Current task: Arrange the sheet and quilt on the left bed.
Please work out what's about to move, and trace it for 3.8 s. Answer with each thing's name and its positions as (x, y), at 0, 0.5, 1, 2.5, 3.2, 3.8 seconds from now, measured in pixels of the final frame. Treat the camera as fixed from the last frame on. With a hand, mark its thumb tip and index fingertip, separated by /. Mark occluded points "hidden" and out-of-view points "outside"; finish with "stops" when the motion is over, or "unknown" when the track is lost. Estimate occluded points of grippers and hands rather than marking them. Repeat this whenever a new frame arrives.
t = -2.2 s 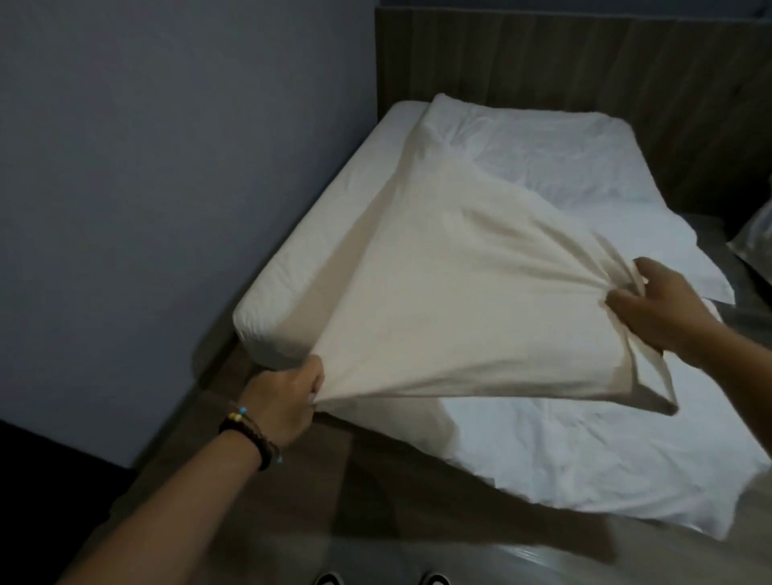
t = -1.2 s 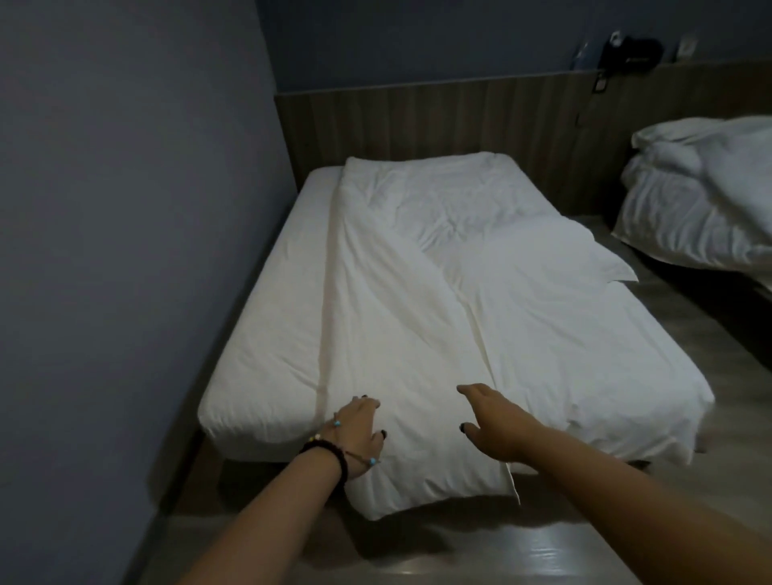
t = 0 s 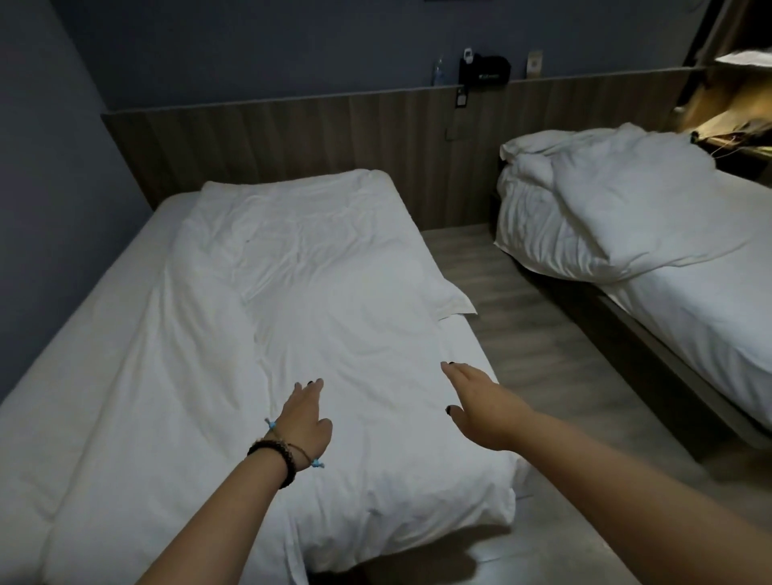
left hand: (319, 412)/(317, 372) (428, 312)/(414, 293) (504, 262)/(489, 247) (433, 150)/(412, 141) (375, 152)/(356, 153) (342, 145)/(324, 146)
right hand: (447, 401)/(442, 356) (510, 303)/(491, 278) (574, 242)/(552, 222) (460, 133)/(447, 123) (389, 134)/(378, 130) (347, 141)/(337, 139)

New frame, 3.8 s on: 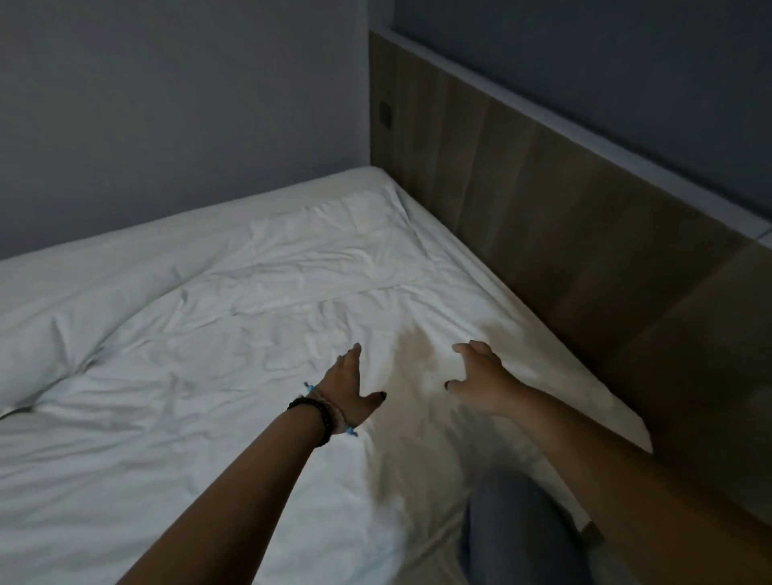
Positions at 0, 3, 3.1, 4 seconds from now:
left hand: (384, 386)/(355, 338) (303, 320)/(311, 326) (299, 323)/(308, 330) (282, 507)/(260, 500)

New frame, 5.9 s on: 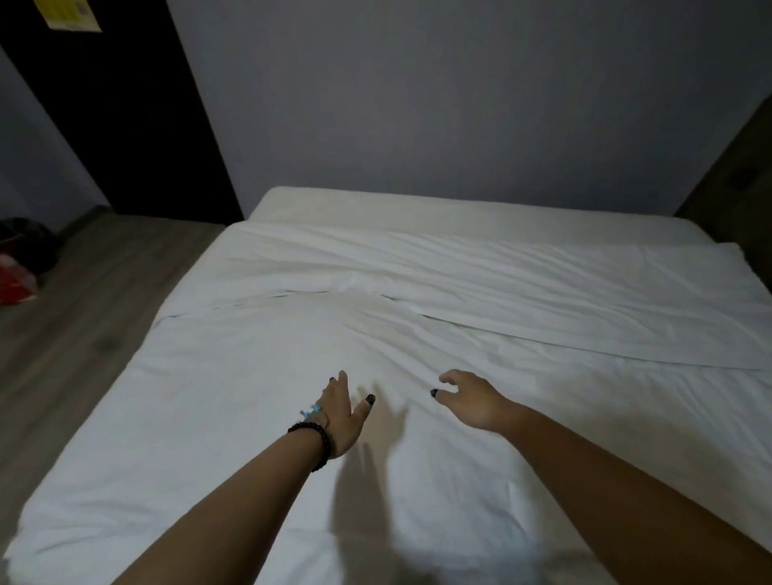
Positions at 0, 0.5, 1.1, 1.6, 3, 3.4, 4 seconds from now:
white quilt cover sheet: (422, 350) (422, 350) (422, 350) (395, 340) (234, 399) stops
left hand: (370, 395)/(339, 370) (330, 334)/(322, 314) (348, 350)/(337, 327) (346, 351)/(336, 328) (291, 400)/(289, 371) (186, 517)/(192, 466) (121, 510)/(139, 465)
right hand: (432, 389)/(440, 376) (363, 316)/(370, 305) (406, 305)/(409, 309) (377, 275)/(380, 275) (293, 411)/(317, 378) (227, 479)/(250, 432) (245, 518)/(226, 469)

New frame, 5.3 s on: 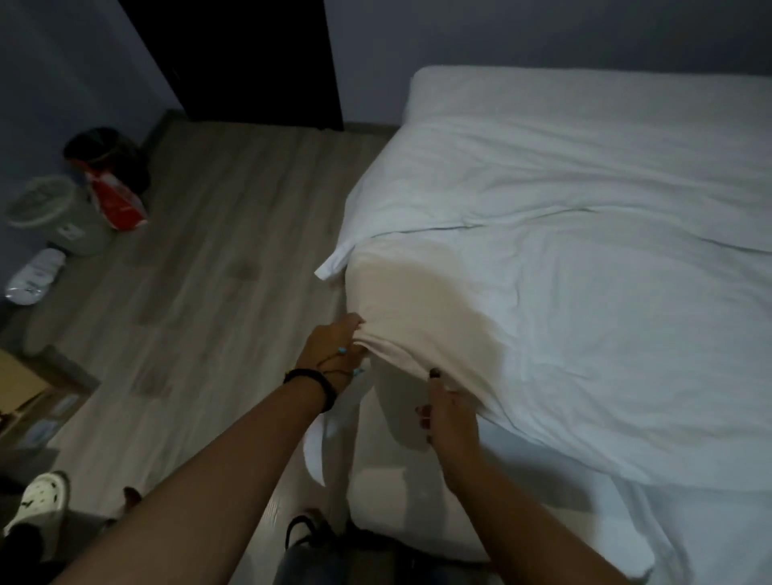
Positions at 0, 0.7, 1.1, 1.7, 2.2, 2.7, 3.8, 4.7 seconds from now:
white quilt cover sheet: (603, 265) (477, 168) (478, 129) (523, 37) (489, 10) (440, 6) (692, 194) (692, 194)
left hand: (373, 337)/(364, 333) (290, 289)/(294, 289) (289, 213)/(304, 214) (332, 83)/(339, 105) (350, 81)/(344, 82) (319, 121)/(323, 130) (326, 71)/(352, 69) (282, 48)/(326, 19)
right hand: (435, 370)/(421, 401) (434, 289)/(444, 301) (450, 225)/(461, 231) (472, 92)/(473, 101) (461, 67)/(461, 70) (397, 75)/(401, 87) (351, 86)/(380, 86) (271, 109)/(315, 108)

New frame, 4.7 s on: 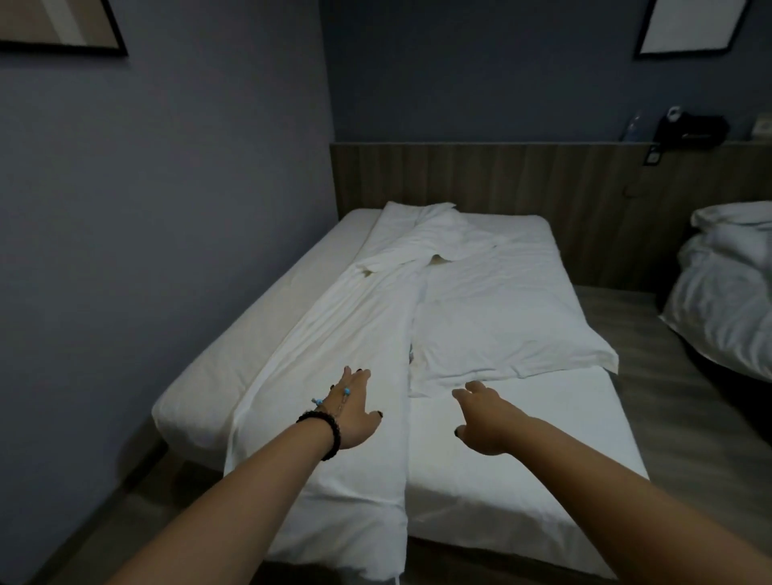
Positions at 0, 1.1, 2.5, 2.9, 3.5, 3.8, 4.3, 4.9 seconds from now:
left hand: (379, 405)/(365, 363) (646, 302)/(620, 273) (681, 254)/(656, 235) (654, 211)/(635, 194) (633, 190)/(614, 180) (605, 188)/(587, 180) (573, 177)/(556, 171) (547, 171)/(531, 167)
right hand: (454, 422)/(456, 389) (746, 321)/(731, 298) (735, 231)/(726, 216) (692, 204)/(684, 191) (662, 182)/(654, 175) (627, 167)/(618, 161) (589, 162)/(580, 157) (551, 162)/(540, 159)

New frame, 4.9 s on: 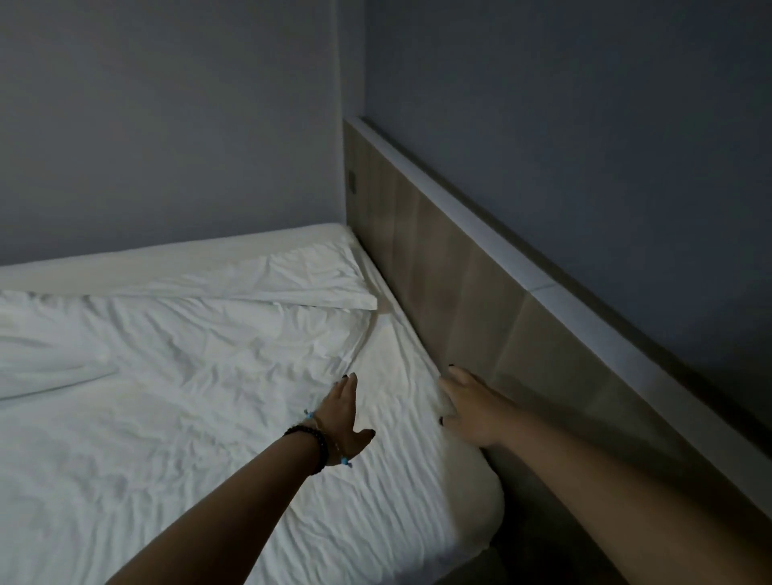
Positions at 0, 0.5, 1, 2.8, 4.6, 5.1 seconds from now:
white quilt cover sheet: (133, 338) (133, 338) (133, 338) (213, 267) (231, 333) (266, 316)
left hand: (376, 422)/(349, 367) (318, 349)/(293, 308) (288, 315)/(258, 299) (308, 282)/(299, 286) (315, 361)/(310, 384) unknown
right hand: (438, 411)/(440, 367) (375, 343)/(377, 314) (335, 301)/(328, 288) (336, 211)/(348, 208) (378, 336)/(395, 337) (383, 313)/(387, 320)

